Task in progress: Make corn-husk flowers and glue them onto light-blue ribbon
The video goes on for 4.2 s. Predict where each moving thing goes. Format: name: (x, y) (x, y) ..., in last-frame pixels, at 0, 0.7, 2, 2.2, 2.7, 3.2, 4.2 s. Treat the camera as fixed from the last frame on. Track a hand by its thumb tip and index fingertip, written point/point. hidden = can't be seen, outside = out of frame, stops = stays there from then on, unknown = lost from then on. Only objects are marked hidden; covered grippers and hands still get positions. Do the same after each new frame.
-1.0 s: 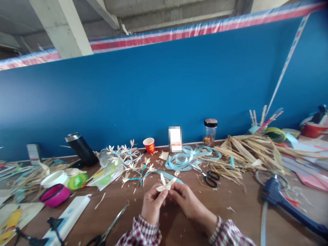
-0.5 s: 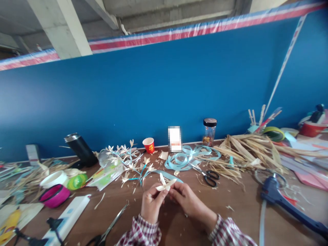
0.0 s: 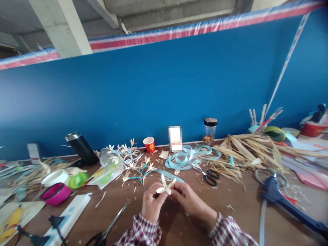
corn-husk flower: (166, 187) (169, 189) (169, 188) (169, 187) (170, 188) (170, 188) (162, 179)
left hand: (169, 189)/(167, 195) (170, 192)/(166, 200) (169, 192)/(168, 197) (169, 191)/(168, 196) (168, 192)/(169, 197) (168, 193)/(169, 198) (164, 185)/(164, 183)
right hand: (168, 191)/(168, 196) (172, 185)/(173, 190) (168, 193)/(167, 189) (168, 193)/(167, 188) (169, 192)/(168, 191) (166, 190)/(167, 192) (167, 191)/(165, 194)

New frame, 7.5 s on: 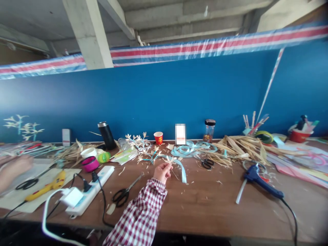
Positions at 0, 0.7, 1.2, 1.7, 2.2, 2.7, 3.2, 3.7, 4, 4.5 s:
corn-husk flower: (170, 162) (165, 155) (169, 168) (171, 166) (166, 157) (172, 158) (169, 158) (174, 159) (174, 160) (170, 157)
corn-husk petal: hidden hidden hidden hidden (178, 155) (176, 161) (174, 165) (177, 168) (176, 167) (174, 166)
left hand: (172, 163)/(171, 166) (167, 156)/(167, 161) (168, 170)/(172, 176) (169, 169)/(172, 174) (169, 160)/(168, 161) (174, 162)/(173, 164) (172, 161)/(171, 162) (175, 163)/(174, 165) (174, 164)/(173, 167) (173, 160)/(171, 162)

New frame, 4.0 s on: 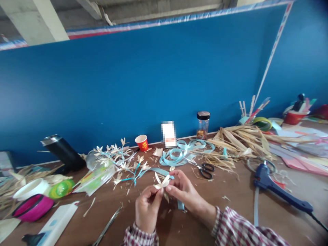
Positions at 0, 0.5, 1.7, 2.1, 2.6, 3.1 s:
corn-husk flower: (162, 183) (156, 181) (158, 182) (154, 180) (152, 179) (154, 182)
corn-husk petal: (167, 197) (163, 195) (163, 191) (162, 189) (161, 190) (161, 192)
left hand: (163, 190)/(162, 195) (160, 187)/(159, 188) (160, 187)/(163, 190) (158, 186)/(159, 188) (155, 185)/(156, 187) (156, 186)/(158, 190)
right hand: (169, 186)/(171, 176) (166, 188)/(165, 189) (166, 191)/(166, 197) (165, 190)/(167, 195) (169, 184)/(170, 191) (165, 193)/(169, 199)

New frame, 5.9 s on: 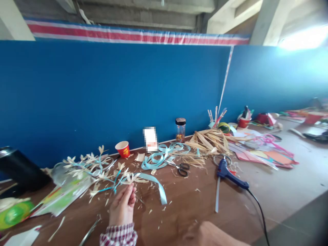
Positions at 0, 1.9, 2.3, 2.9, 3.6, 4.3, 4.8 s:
corn-husk flower: (130, 180) (144, 175) (134, 175) (141, 174) (144, 175) stops
blue hot glue gun: (227, 173) (219, 162) (168, 167) (167, 177) (165, 179) stops
left hand: (134, 186)/(132, 184) (147, 179)/(146, 179) (140, 177)/(139, 179) (144, 178)/(144, 178) (146, 179)/(147, 180) stops
right hand: outside (216, 170)/(219, 175) (169, 174)/(170, 184) (168, 183)/(170, 195) (168, 182)/(165, 190) (168, 182)/(165, 189) (168, 182)/(168, 194)

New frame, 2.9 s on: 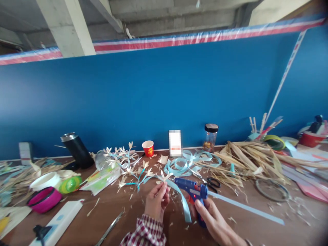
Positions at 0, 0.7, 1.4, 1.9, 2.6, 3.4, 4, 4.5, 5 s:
right hand: (196, 200)/(196, 214) (197, 199)/(191, 205) (197, 199)/(191, 205) (197, 199)/(194, 211) (196, 200)/(194, 217) (194, 200)/(195, 222) (195, 200)/(196, 221) (195, 201)/(196, 220) (196, 200)/(195, 218)

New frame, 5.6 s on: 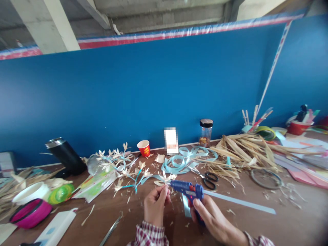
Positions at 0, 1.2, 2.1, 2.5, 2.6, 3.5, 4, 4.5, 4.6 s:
corn-husk flower: (165, 180) (163, 179) (154, 173) (142, 170) (140, 171) (140, 169) (137, 170) (154, 174) (158, 177)
blue hot glue gun: (191, 191) (216, 182) (279, 192) (281, 197) stops
corn-husk petal: hidden hidden hidden (159, 186) (159, 186) (159, 186) (157, 184) (171, 184) (170, 184)
left hand: (168, 186)/(169, 188) (168, 187)/(167, 185) (160, 182)/(158, 181) (148, 178)/(146, 177) (144, 177)/(142, 176) (144, 177)/(141, 175) (141, 175)/(139, 175) (158, 181)/(156, 180) (162, 183)/(161, 183)
right hand: (194, 198)/(196, 219) (220, 191)/(218, 177) (277, 197)/(273, 181) (190, 201)/(189, 205) (179, 206)/(176, 208) (188, 182)/(187, 186) (162, 185)/(162, 185) (173, 183)/(171, 185) (176, 185)/(174, 188)

